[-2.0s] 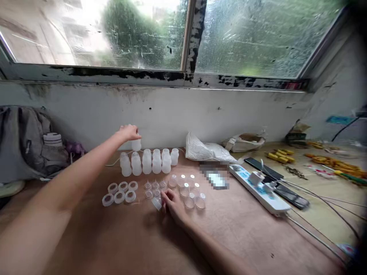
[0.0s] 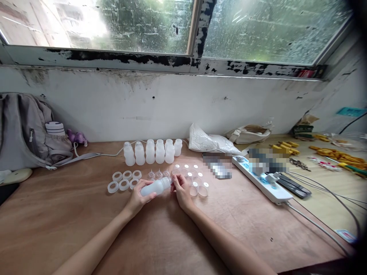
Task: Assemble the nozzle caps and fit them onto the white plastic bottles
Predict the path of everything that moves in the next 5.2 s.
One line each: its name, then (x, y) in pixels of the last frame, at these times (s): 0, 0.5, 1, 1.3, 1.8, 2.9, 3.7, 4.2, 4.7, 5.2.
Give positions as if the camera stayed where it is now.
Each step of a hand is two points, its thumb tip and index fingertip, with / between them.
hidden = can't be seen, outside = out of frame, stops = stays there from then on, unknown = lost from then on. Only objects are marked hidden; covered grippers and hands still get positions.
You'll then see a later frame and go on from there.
white plastic bottle: (155, 188) (156, 189) (155, 189) (154, 191) (154, 192) (163, 214) (166, 205) (153, 198) (148, 191) (148, 186)
screw ring with clear nozzle fitted: (169, 183) (169, 184) (168, 184) (168, 183) (167, 185) (170, 192) (175, 186) (162, 190) (158, 179) (159, 177)
clear dome cap: (194, 189) (194, 189) (194, 189) (194, 189) (194, 189) (194, 189) (194, 189) (194, 189) (182, 181) (174, 172)
left hand: (155, 193)/(155, 185) (156, 194)/(155, 185) (156, 194)/(155, 186) (154, 191)/(154, 187) (155, 194)/(155, 188) (164, 220)/(176, 217) (171, 214)/(170, 205) (159, 207)/(155, 196) (150, 187)/(155, 187) (146, 185)/(150, 181)
right hand: (174, 175)/(173, 181) (174, 175)/(174, 183) (173, 176)/(175, 185) (172, 176)/(173, 183) (170, 176)/(177, 188) (168, 190)/(156, 186) (166, 185)/(168, 184) (197, 183)/(196, 180) (179, 179)/(177, 173) (179, 173)/(180, 169)

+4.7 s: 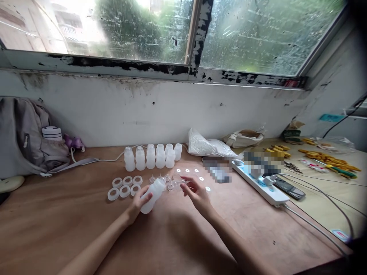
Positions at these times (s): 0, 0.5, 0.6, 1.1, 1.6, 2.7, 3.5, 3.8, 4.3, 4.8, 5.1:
white plastic bottle: (151, 197) (151, 193) (151, 195) (149, 195) (150, 193) (145, 205) (167, 209) (165, 201) (137, 138) (139, 149) (139, 150)
screw ring with clear nozzle fitted: (161, 184) (162, 182) (164, 186) (163, 187) (165, 189) (163, 200) (168, 198) (164, 188) (135, 129) hidden hidden
clear dome cap: (185, 186) (177, 177) (178, 176) (171, 185) (173, 188) (170, 200) (167, 192) (162, 183) (135, 125) (139, 141) (139, 142)
left hand: (153, 192)/(157, 192) (149, 191)/(152, 186) (149, 191)/(152, 187) (151, 193)/(150, 188) (153, 196)/(149, 187) (145, 202)/(141, 198) (163, 200)/(163, 186) (165, 185)/(163, 177) (138, 127)/(134, 124) (141, 141)/(139, 139) (143, 142)/(142, 140)
right hand: (182, 184)/(180, 177) (182, 178)/(182, 174) (183, 177)/(183, 171) (176, 187)/(177, 185) (174, 188)/(170, 181) (169, 205)/(165, 195) (170, 204)/(167, 187) (173, 200)/(168, 184) (166, 200)/(164, 194) stops

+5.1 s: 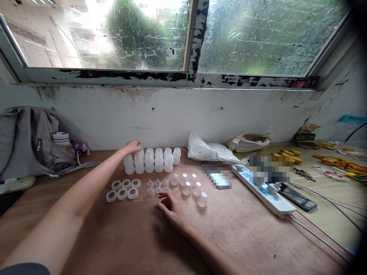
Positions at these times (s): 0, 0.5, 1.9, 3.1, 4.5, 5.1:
white screw ring: (132, 193) (132, 193) (159, 196) stops
clear silicone nozzle: (167, 190) (167, 191) (163, 196) stops
left hand: (142, 146)/(141, 144) (136, 157)/(137, 155) (164, 200)/(161, 192) (161, 198)/(161, 196) stops
right hand: (160, 204)/(158, 195) (170, 193)/(167, 189) (164, 203)/(161, 188) (163, 197)/(161, 197) unknown

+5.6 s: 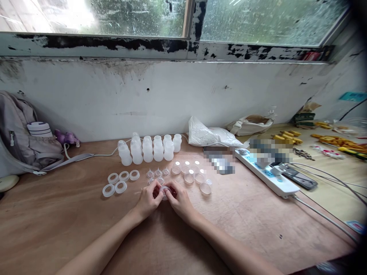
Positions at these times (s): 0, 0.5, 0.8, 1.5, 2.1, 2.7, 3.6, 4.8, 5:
right hand: (166, 190)/(163, 191) (164, 188)/(162, 189) (164, 188)/(165, 192) (165, 189)/(164, 188) (164, 191)/(163, 187) (164, 192)/(163, 188) (164, 192)/(162, 188) (165, 190)/(164, 190) (166, 188)/(164, 183)

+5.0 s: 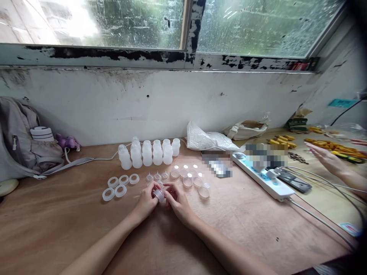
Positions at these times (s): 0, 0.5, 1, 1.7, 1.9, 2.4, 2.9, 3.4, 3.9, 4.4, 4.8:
white screw ring: (160, 196) (161, 197) (168, 192) (165, 191) (166, 191) (165, 190) (172, 186) (174, 179) (171, 187) (172, 187) (173, 191)
clear silicone nozzle: (162, 193) (163, 194) (171, 190) (169, 190) (169, 189) (169, 189) (176, 184) (177, 178) (175, 184) (175, 184) (178, 188)
white plastic bottle: (147, 144) (147, 144) (146, 144) (146, 144) (146, 143) (155, 142) (159, 188) (160, 193) (160, 195) (159, 195) (161, 198)
left hand: (160, 194)/(161, 191) (161, 195)/(164, 191) (154, 140)/(156, 137) (153, 141)/(151, 140) (153, 142)/(150, 139) (158, 136)/(159, 130) (163, 191)/(163, 174) (164, 201)/(160, 183) (165, 201)/(164, 186) (165, 201)/(165, 186) (166, 205)/(167, 188)
right hand: (165, 191)/(163, 186) (165, 190)/(167, 194) (173, 184)/(174, 189) (171, 183)/(172, 190) (170, 183)/(172, 190) (171, 183)/(172, 189) (179, 177)/(179, 183) (181, 177)/(180, 178) (179, 179)/(178, 181) (178, 179)/(180, 184) (177, 180)/(188, 191)

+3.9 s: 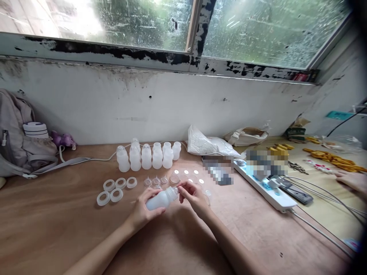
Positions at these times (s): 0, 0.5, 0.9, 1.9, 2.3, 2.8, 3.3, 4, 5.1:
white screw ring: (171, 194) (172, 194) (174, 199) (173, 197) (175, 197) (171, 192) (169, 197) (169, 197) (165, 190)
white plastic bottle: (158, 202) (158, 201) (160, 205) (160, 204) (165, 214) (165, 205) (161, 215) (158, 200) (152, 197)
clear dome cap: (207, 198) (207, 198) (207, 198) (207, 198) (207, 198) (207, 198) (207, 198) (205, 198) (185, 182)
left hand: (164, 209)/(163, 192) (164, 209)/(164, 193) (165, 214)/(166, 195) (166, 210)/(166, 195) (173, 216)/(173, 211) (173, 216)/(171, 204) (168, 213)/(171, 211) (159, 211)/(161, 192) (156, 198)/(156, 191)
right hand: (180, 185)/(179, 187) (179, 185)/(181, 191) (178, 186)/(189, 199) (179, 189)/(184, 196) (175, 194)/(171, 190) (165, 187)/(163, 180) (164, 185)/(162, 179) (201, 196)/(203, 190) (188, 188)/(191, 176)

